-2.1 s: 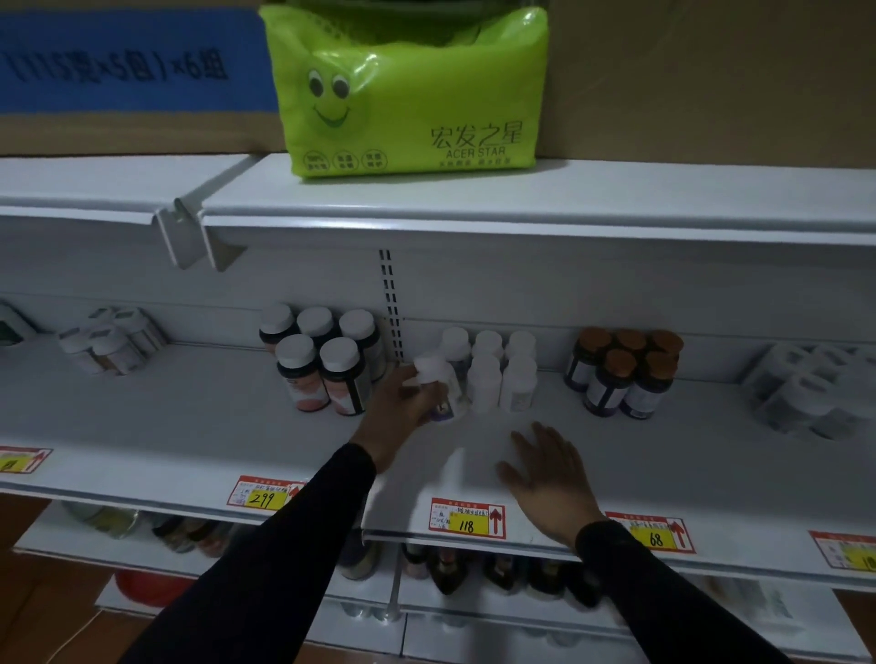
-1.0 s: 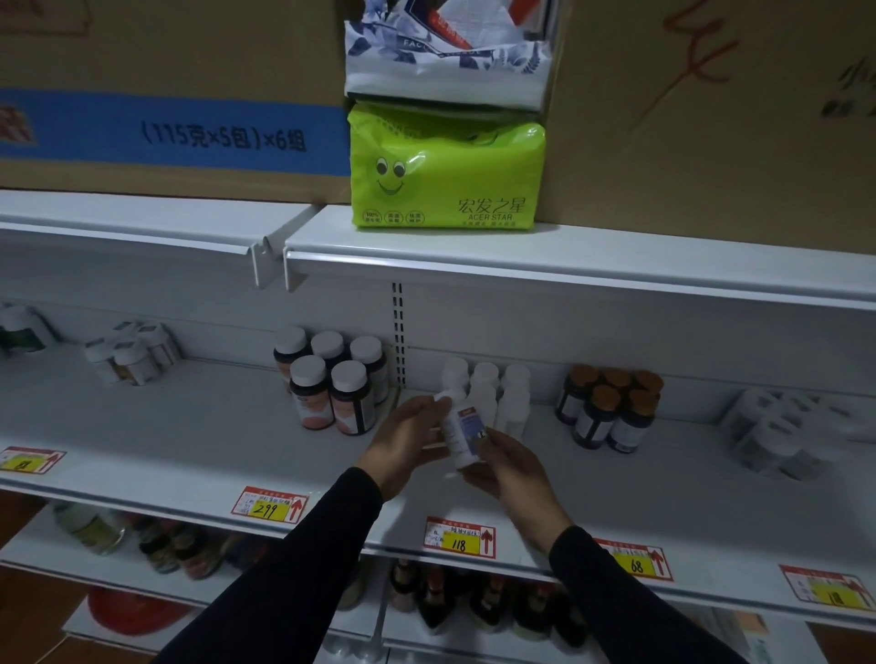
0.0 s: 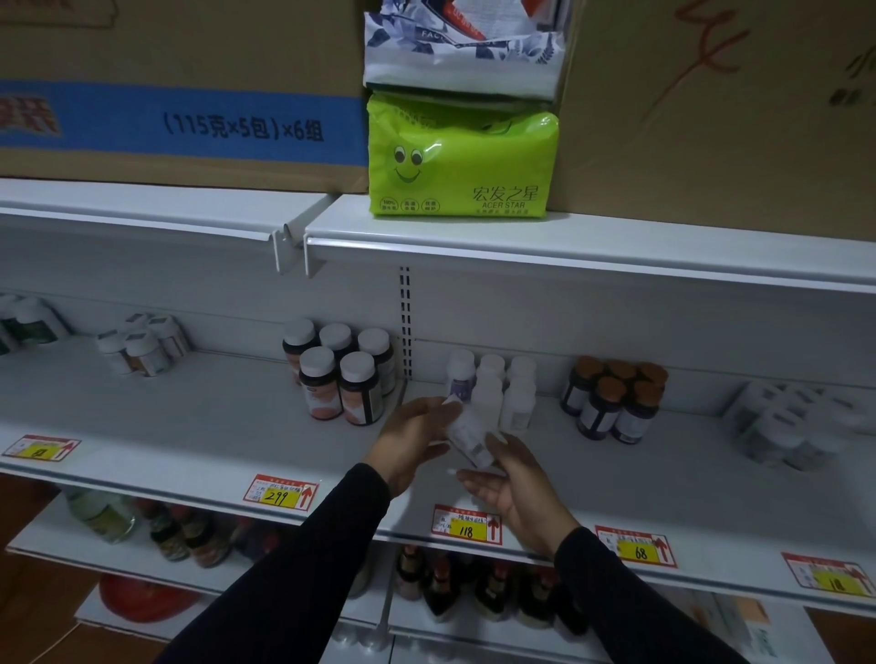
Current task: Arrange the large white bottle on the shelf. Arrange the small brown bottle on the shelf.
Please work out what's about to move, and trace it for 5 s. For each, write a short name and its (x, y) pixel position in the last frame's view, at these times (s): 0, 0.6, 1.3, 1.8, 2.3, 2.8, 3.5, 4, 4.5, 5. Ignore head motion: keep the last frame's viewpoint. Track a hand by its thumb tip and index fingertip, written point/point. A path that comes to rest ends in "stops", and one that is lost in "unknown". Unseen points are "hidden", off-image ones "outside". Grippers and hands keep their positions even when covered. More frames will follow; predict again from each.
white bottle with blue label: (468, 433) (467, 430) (464, 442) (475, 435) (456, 428) (450, 399) (457, 394) stops
left hand: (459, 403)/(460, 405) (461, 408)/(463, 414) (452, 412)/(461, 425) (480, 449)/(475, 411) (465, 424)/(458, 407) (457, 396)/(455, 384) (465, 395)/(457, 383) (459, 398)/(451, 382) (508, 449)/(493, 418) (647, 478)/(611, 441)
right hand: (485, 433)/(476, 436) (493, 423)/(463, 447) (487, 431)/(463, 458) (489, 442)/(474, 441) (492, 455)/(493, 449) (501, 474)/(522, 457) (505, 477)/(525, 476) (501, 473)/(519, 455) (561, 461)/(581, 429) (704, 478)/(709, 445)

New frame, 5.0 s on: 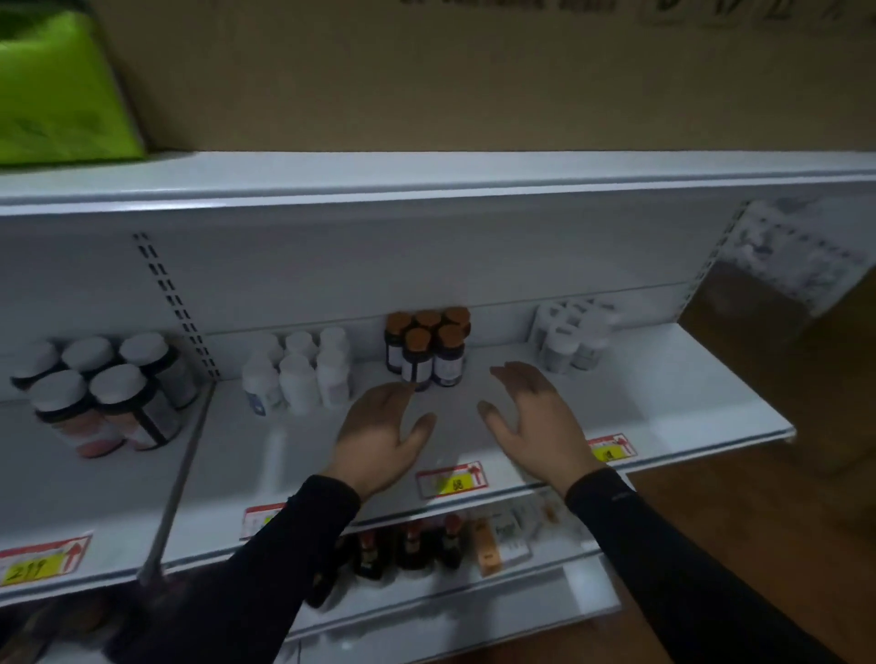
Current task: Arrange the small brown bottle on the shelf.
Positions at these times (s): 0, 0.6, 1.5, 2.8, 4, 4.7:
small brown bottle with orange cap: (449, 356) (449, 356) (449, 355) (460, 364) (456, 368) (455, 378)
left hand: (432, 418)/(411, 391) (514, 406)/(472, 386) (442, 426)/(406, 399) (441, 424)/(407, 398) (468, 388)/(452, 370) (475, 405)/(448, 373)
right hand: (481, 403)/(492, 371) (541, 397)/(539, 374) (435, 369)/(449, 340) (467, 357)/(458, 351) (461, 355)/(445, 360) (462, 356)/(446, 358)

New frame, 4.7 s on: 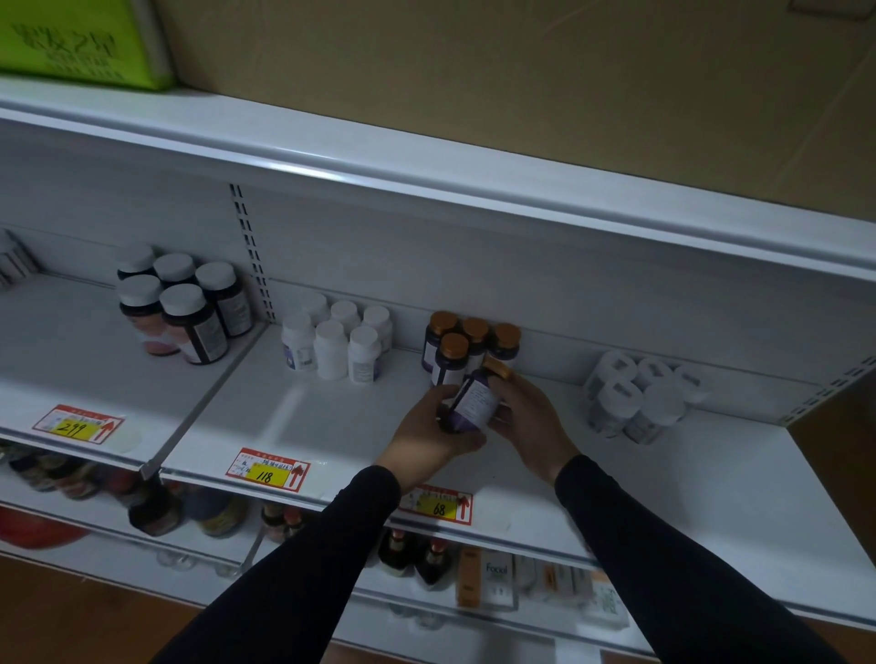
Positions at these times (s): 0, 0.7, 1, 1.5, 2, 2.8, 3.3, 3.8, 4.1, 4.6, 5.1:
small brown bottle with orange cap: (475, 398) (472, 405) (473, 403) (489, 404) (468, 399) (460, 402) (480, 391) (481, 374) stops
left hand: (484, 435)/(470, 390) (481, 442)/(464, 391) (481, 438)/(468, 393) (477, 447)/(484, 397) (481, 424)/(477, 403) (469, 436)/(458, 403) (446, 458)/(419, 428) (439, 469)/(417, 437) (441, 468)/(418, 435) (440, 469)/(417, 437) (444, 402)/(425, 372)
right hand: (489, 379)/(475, 374) (486, 378)/(472, 377) (488, 382)/(476, 375) (503, 377)/(479, 394) (474, 382)/(468, 370) (447, 418)/(456, 383) (467, 397)/(476, 388) (469, 380)/(479, 376) (464, 375)/(482, 373) (463, 379)/(482, 377) (468, 433)/(499, 404)

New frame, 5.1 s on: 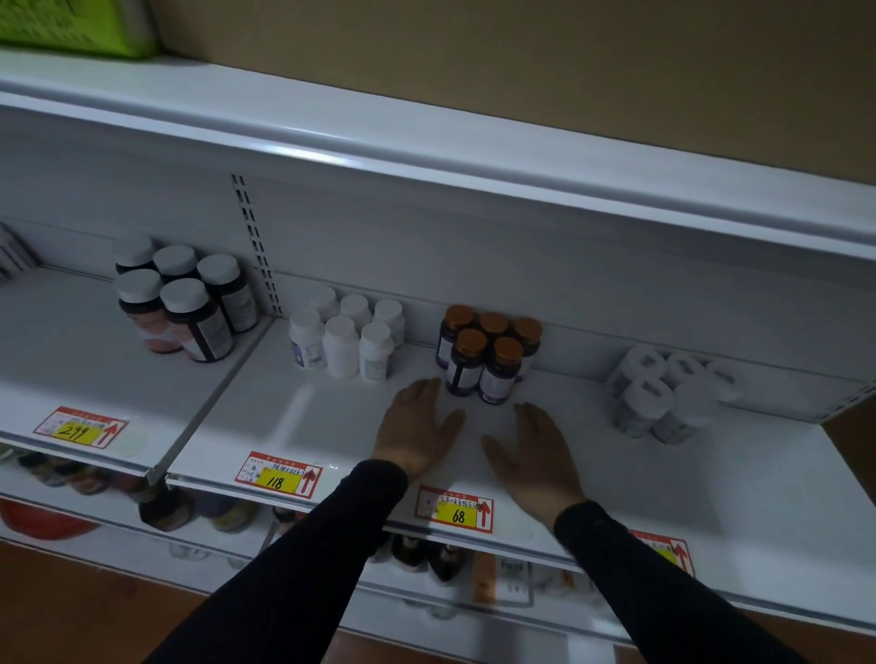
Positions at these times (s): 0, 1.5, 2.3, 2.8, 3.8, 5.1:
small brown bottle with orange cap: (465, 363) (487, 401) (487, 415) (486, 422) (495, 407) (479, 418)
left hand: (462, 403)/(440, 370) (475, 391)/(473, 383) (463, 372)/(470, 378) (459, 375)/(470, 379) (483, 406)/(478, 381) (482, 415)/(474, 391)
right hand: (486, 435)/(519, 402) (482, 431)/(491, 410) (510, 415)/(487, 425) (509, 420)/(486, 431) (525, 406)/(484, 434) (503, 423)/(481, 434)

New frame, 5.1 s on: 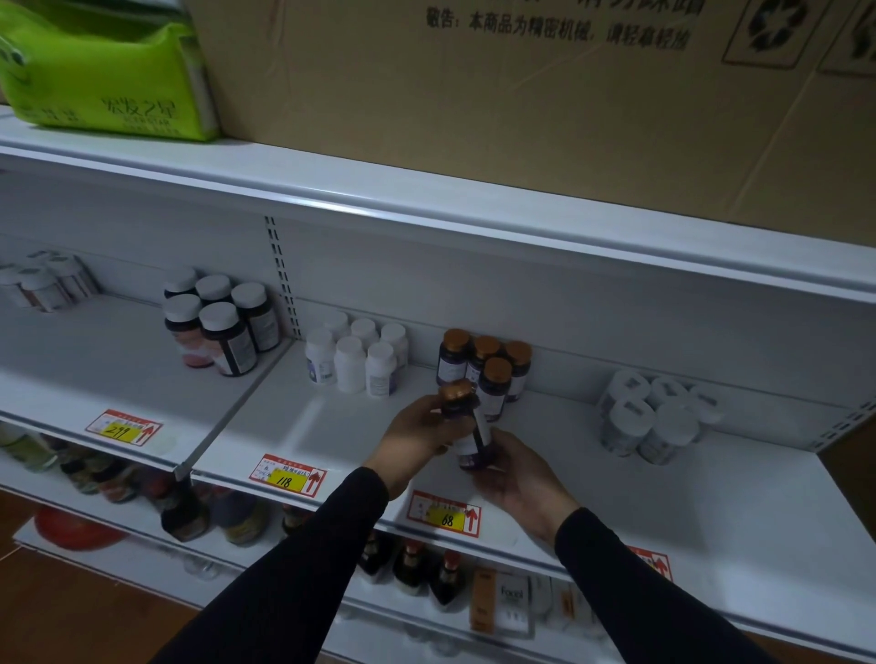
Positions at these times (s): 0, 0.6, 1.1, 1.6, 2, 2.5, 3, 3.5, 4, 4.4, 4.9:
small brown bottle with orange cap: (467, 426) (464, 430) (446, 415) (453, 378) (462, 374) stops
small brown bottle with orange cap: (453, 356) (453, 356) (453, 356) (453, 356) (453, 356) (453, 356) (454, 354) (439, 340) (424, 344) (449, 402) (461, 416)
left hand: (469, 422)/(463, 402) (452, 397)/(459, 440) (451, 416)/(434, 400) (460, 395)/(458, 382) (468, 387)/(461, 375) (435, 365)/(438, 372) (465, 341)/(463, 338) (453, 324)/(444, 320) (420, 303)/(422, 320) (444, 356)/(454, 370) (456, 376)/(467, 387)
right hand: (489, 433)/(471, 443) (479, 416)/(455, 446) (491, 443)/(489, 448) (490, 469)/(505, 458) (491, 473)/(507, 461) (490, 473)/(506, 456) (492, 470)/(507, 459) (490, 471)/(504, 464) (505, 449)/(507, 437) (474, 407)/(474, 395) (467, 427)/(471, 414)

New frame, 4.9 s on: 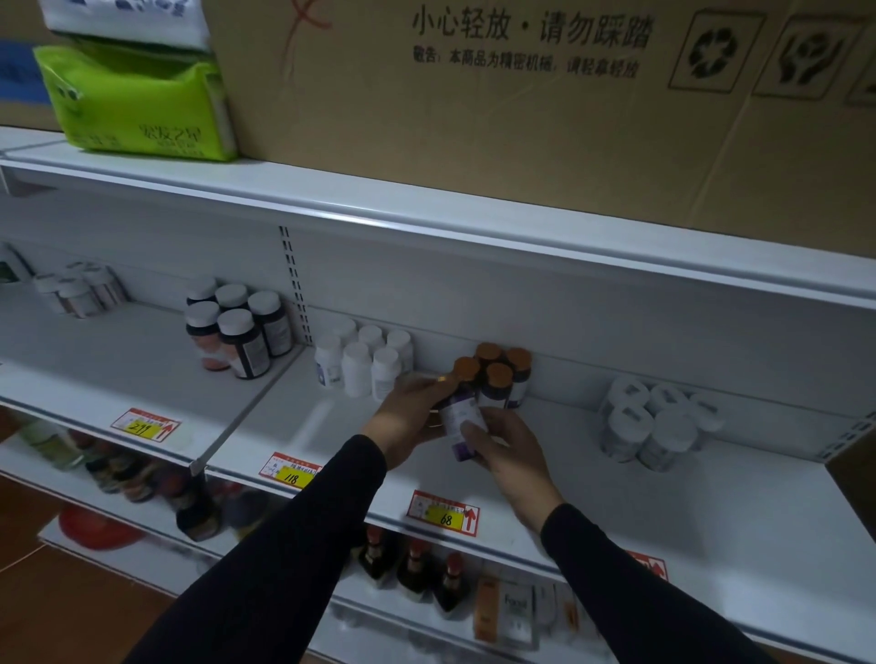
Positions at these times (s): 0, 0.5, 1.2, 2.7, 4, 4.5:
left hand: (455, 379)/(465, 390) (442, 384)/(454, 388) (440, 375)/(443, 377) (440, 377)/(452, 384) (465, 448)/(466, 410) (465, 414)/(460, 397)
right hand: (464, 428)/(469, 416) (462, 426)/(469, 414) (477, 411)/(461, 418) (480, 412)/(443, 450) (475, 444)/(460, 443) (483, 437)/(466, 454)

